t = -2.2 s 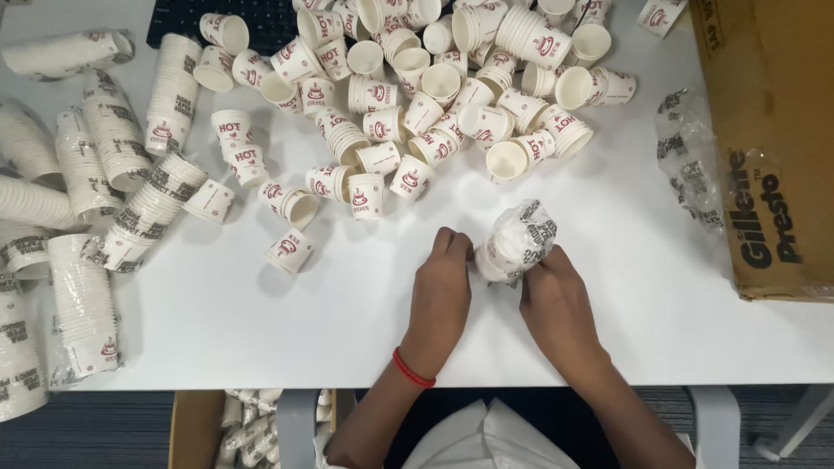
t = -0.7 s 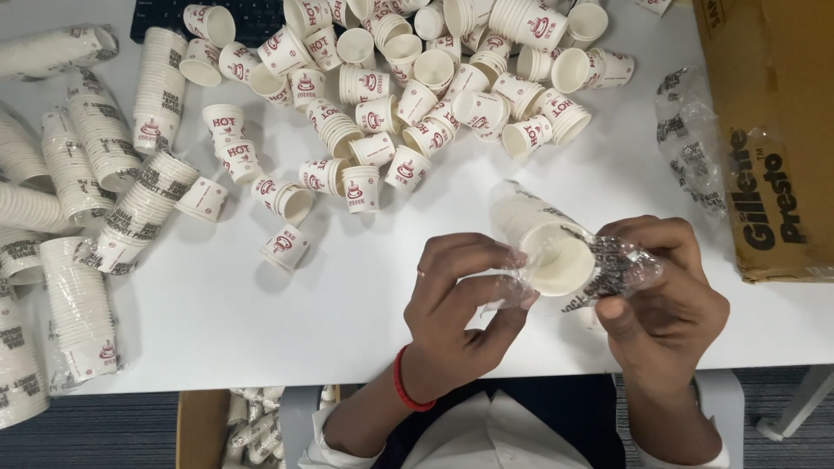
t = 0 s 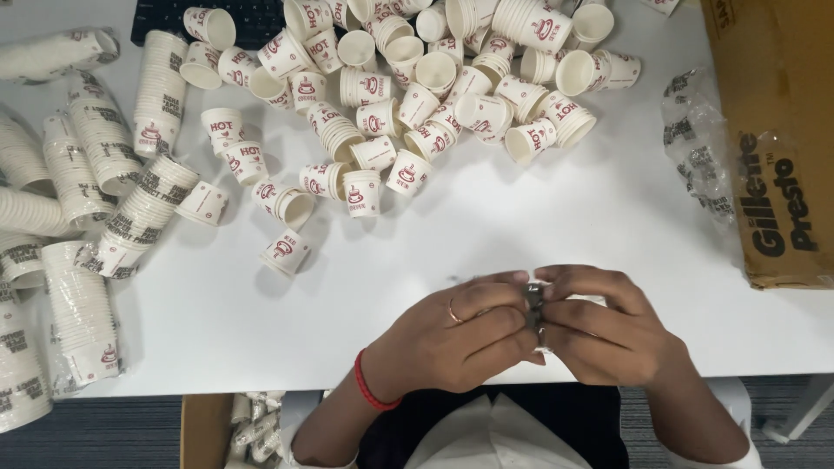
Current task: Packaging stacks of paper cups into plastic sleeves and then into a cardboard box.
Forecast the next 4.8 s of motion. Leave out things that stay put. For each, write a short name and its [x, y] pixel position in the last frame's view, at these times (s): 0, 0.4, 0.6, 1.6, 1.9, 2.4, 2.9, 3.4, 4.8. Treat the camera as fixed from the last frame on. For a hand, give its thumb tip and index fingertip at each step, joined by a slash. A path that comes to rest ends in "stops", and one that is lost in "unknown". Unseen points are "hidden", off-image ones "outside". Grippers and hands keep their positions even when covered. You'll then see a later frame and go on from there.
sleeved stack of paper cups: [534, 310] [526, 238] [525, 250] hidden hidden hidden hidden hidden hidden
stack of white paper cups: hidden hidden hidden [569, 291] [531, 275] [524, 254] [486, 236] [487, 232] [475, 225]
nested stack of coffee-logo cups: [532, 23] [532, 23] [532, 23] [532, 23] [532, 23] [532, 23] [532, 23] [532, 23] [574, 24]
left hand: [543, 353]/[529, 336] [526, 304]/[503, 279] [539, 310]/[527, 285] [333, 365]/[313, 334] [449, 330]/[439, 295] [409, 333]/[414, 313] [441, 282]/[455, 259] [431, 199]/[430, 169] [495, 248]/[477, 185]
right hand: [531, 321]/[539, 326] [541, 284]/[532, 281] [532, 279]/[542, 268] [562, 320]/[549, 271] [523, 301]/[530, 254] [514, 277]/[528, 230] [482, 259]/[485, 218] [482, 255]/[498, 197] [616, 36]/[624, 9]

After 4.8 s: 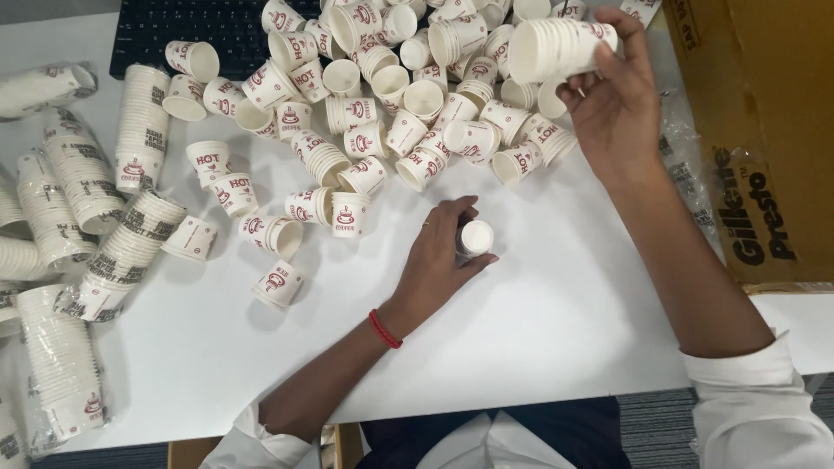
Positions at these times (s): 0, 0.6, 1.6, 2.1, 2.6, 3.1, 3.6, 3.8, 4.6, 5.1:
stack of white paper cups: [474, 238] [477, 239] [484, 239] [484, 235] [484, 235] [484, 242] [490, 237] [490, 237] [490, 225] [482, 231]
nested stack of coffee-logo cups: [560, 48] [483, 231] hidden hidden hidden hidden hidden hidden hidden hidden
paper cup with HOT print: [516, 162] [516, 162] [488, 230] hidden hidden hidden hidden hidden hidden hidden
short stack of HOT cups: [547, 138] [547, 138] [536, 141] [531, 143] [538, 149] [505, 227] hidden hidden hidden hidden
short stack of red-printed cups: [422, 164] [422, 164] [422, 164] [424, 156] [437, 194] hidden hidden hidden hidden hidden
red-printed paper cup: [472, 139] [472, 139] [472, 139] [472, 139] [472, 139] [500, 152] [529, 164] [541, 169] hidden hidden
paper cup with coffee logo: [348, 214] [348, 214] [348, 214] [348, 214] [348, 214] [348, 214] [355, 213] [351, 219] [521, 219] hidden
paper cup with coffee logo: [308, 206] [308, 206] [308, 206] [308, 206] [308, 206] [308, 206] [308, 206] [317, 207] [366, 221] [366, 221]
paper cup with HOT print: [585, 103] [585, 103] [585, 103] [585, 103] [585, 103] [585, 103] [585, 103] [585, 103] [585, 103] [579, 126]
left hand: [494, 259]/[474, 200] [497, 264]/[467, 188] [497, 274]/[479, 193] [456, 178]/[449, 137] [439, 190]/[430, 169] [511, 264]/[469, 188] [394, 234]/[393, 202] [364, 240]/[366, 212] [523, 233]/[517, 175] [512, 260]/[492, 216]
right hand: [598, 56]/[603, 31] [498, 241]/[489, 205] [480, 266]/[487, 229] [516, 198]/[519, 165] [532, 160]/[556, 141] [520, 236]/[539, 208] [511, 234]/[492, 202] [519, 201]/[533, 144] [494, 262]/[509, 168] [562, 149]/[571, 108]

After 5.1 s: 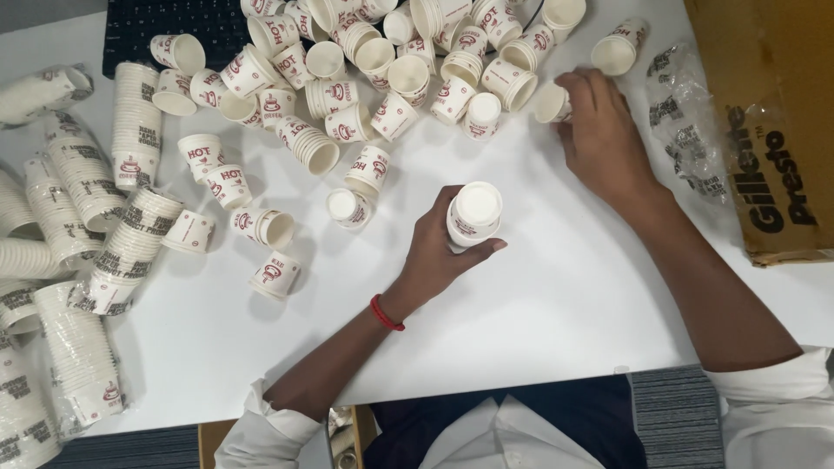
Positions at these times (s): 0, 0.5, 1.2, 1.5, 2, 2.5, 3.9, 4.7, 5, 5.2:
clear printed plastic sleeve: [684, 128] [684, 128] [589, 140] [606, 130] [622, 151] [570, 229] [571, 283] [602, 305] [555, 202] [546, 184]
stack of white paper cups: [474, 216] [470, 226] [516, 161] [548, 123] [474, 213] [473, 227] stops
paper cup with HOT print: [555, 102] [473, 216] hidden hidden hidden hidden hidden hidden hidden hidden
left hand: [504, 246]/[482, 201] [499, 248]/[478, 189] [514, 220]/[456, 152] [530, 179]/[531, 102] [495, 240]/[448, 168] [515, 336]/[489, 291] [487, 315]/[525, 331] [485, 300]/[466, 279] [445, 236]/[459, 210] [451, 229]/[458, 191]
right hand: [557, 125]/[564, 80] [477, 239]/[457, 208] [571, 210]/[575, 201] [581, 201]/[567, 186] [613, 184]/[602, 150] [572, 256]/[603, 191] [596, 276]/[567, 260] [578, 291]/[562, 280] [522, 239]/[523, 213] [517, 226]/[514, 194]

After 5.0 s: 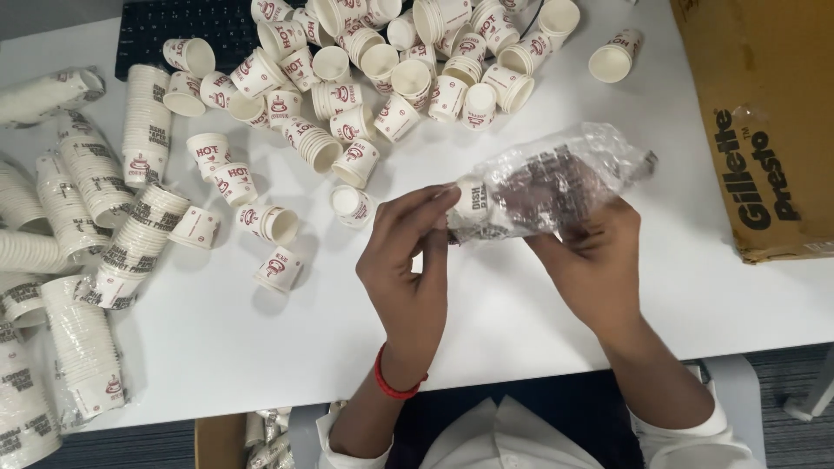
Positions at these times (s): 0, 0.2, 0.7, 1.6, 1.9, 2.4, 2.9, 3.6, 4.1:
clear printed plastic sleeve: [547, 182] [540, 167] [518, 171] [494, 202] [488, 206] [484, 212] [461, 219] [493, 243] [524, 277]
stack of white paper cups: [469, 208] [469, 208] [469, 208] [475, 216] [474, 214] [473, 219] [455, 206] [483, 229] [492, 282]
left hand: [442, 218]/[455, 192] [447, 213]/[454, 174] [445, 203]/[445, 184] [441, 236]/[429, 219] [437, 241]/[433, 218] [470, 261]/[437, 204] [456, 274]/[434, 219] [520, 330]/[523, 329] [510, 301]/[524, 262]
right hand: [517, 223]/[517, 197] [512, 211]/[509, 180] [516, 207]/[507, 191] [501, 229]/[493, 212] [496, 225]/[488, 208] [491, 229]/[490, 216] [476, 286]/[475, 215] [520, 266]/[538, 262] [526, 262]/[527, 247]

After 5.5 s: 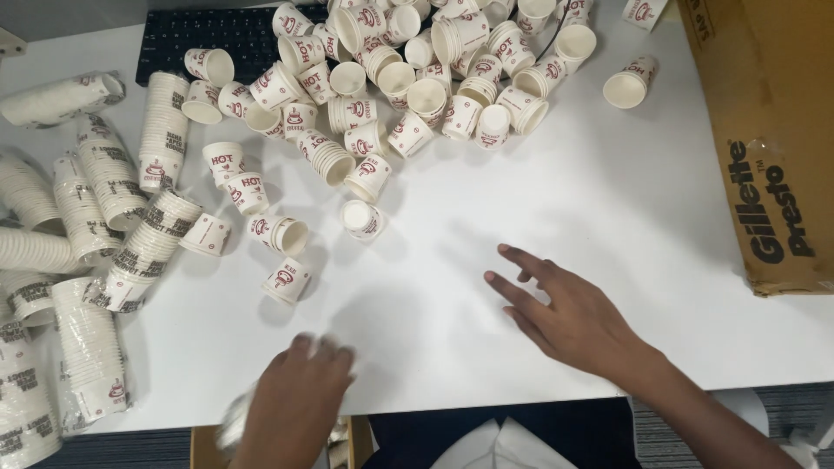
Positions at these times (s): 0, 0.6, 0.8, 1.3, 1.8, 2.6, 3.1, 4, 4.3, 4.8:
stack of red-printed paper cups: [523, 109] [523, 109] [511, 100] [488, 159] [463, 223] [474, 218] [485, 213] [469, 207] [467, 215] [475, 218]
red-printed paper cup: [461, 117] [461, 117] [461, 117] [437, 112] [436, 145] hidden hidden hidden hidden hidden
short stack of coffee-logo cups: [480, 89] [480, 89] [480, 89] [480, 89] [480, 89] [487, 58] [506, 102] [474, 194] hidden hidden
short stack of red-printed cups: [543, 76] [543, 76] [543, 76] [543, 76] [543, 76] [543, 76] [543, 76] [543, 76] [543, 76] [552, 46]
left hand: [350, 378]/[344, 360] [427, 268]/[427, 241] [449, 257]/[464, 218] [476, 147]/[471, 107] [440, 172]/[415, 148] [470, 232]/[467, 234] [513, 224]/[513, 155] [500, 254]/[471, 172] [501, 237]/[483, 199] [507, 237]/[491, 204]
right hand: [507, 313]/[484, 276] [491, 180]/[483, 135] [493, 147]/[486, 94] [490, 153]/[493, 123] [448, 251]/[469, 225] [474, 110]/[475, 75] [492, 118]/[521, 99] [483, 217]/[488, 189] [479, 231]/[472, 213] [512, 44]/[519, 0]

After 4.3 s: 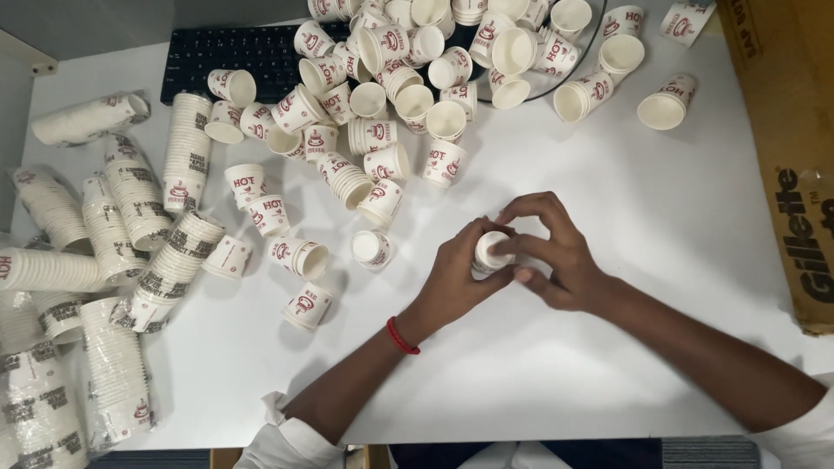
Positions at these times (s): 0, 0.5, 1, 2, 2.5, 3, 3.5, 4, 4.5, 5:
stack of red-printed paper cups: [491, 254] [501, 253] [501, 245] [507, 243] [507, 243] [507, 243] [507, 243] [507, 243] [506, 229] [498, 230]
short stack of red-printed cups: [582, 95] [579, 74] [565, 139] hidden hidden hidden hidden hidden hidden hidden
nested stack of HOT cups: [345, 180] [345, 180] [345, 180] [342, 160] [428, 163] [517, 239] [517, 239] [517, 239] [513, 222] [503, 222]
left hand: [524, 271]/[506, 231] [530, 271]/[514, 237] [531, 266]/[507, 221] [352, 147]/[336, 137] [434, 176]/[406, 114] [548, 312]/[539, 320] [706, 395]/[683, 378] [663, 383]/[660, 366] [362, 285]/[354, 273] [321, 249]/[312, 201]
right hand: [503, 267]/[496, 248] [537, 69]/[546, 27] [579, 135]/[590, 86] [522, 161]/[517, 160] [508, 171]/[511, 170] [515, 162]/[508, 160] [508, 156]/[508, 153] [561, 118]/[547, 128] [482, 271]/[516, 175] [477, 266]/[481, 204]

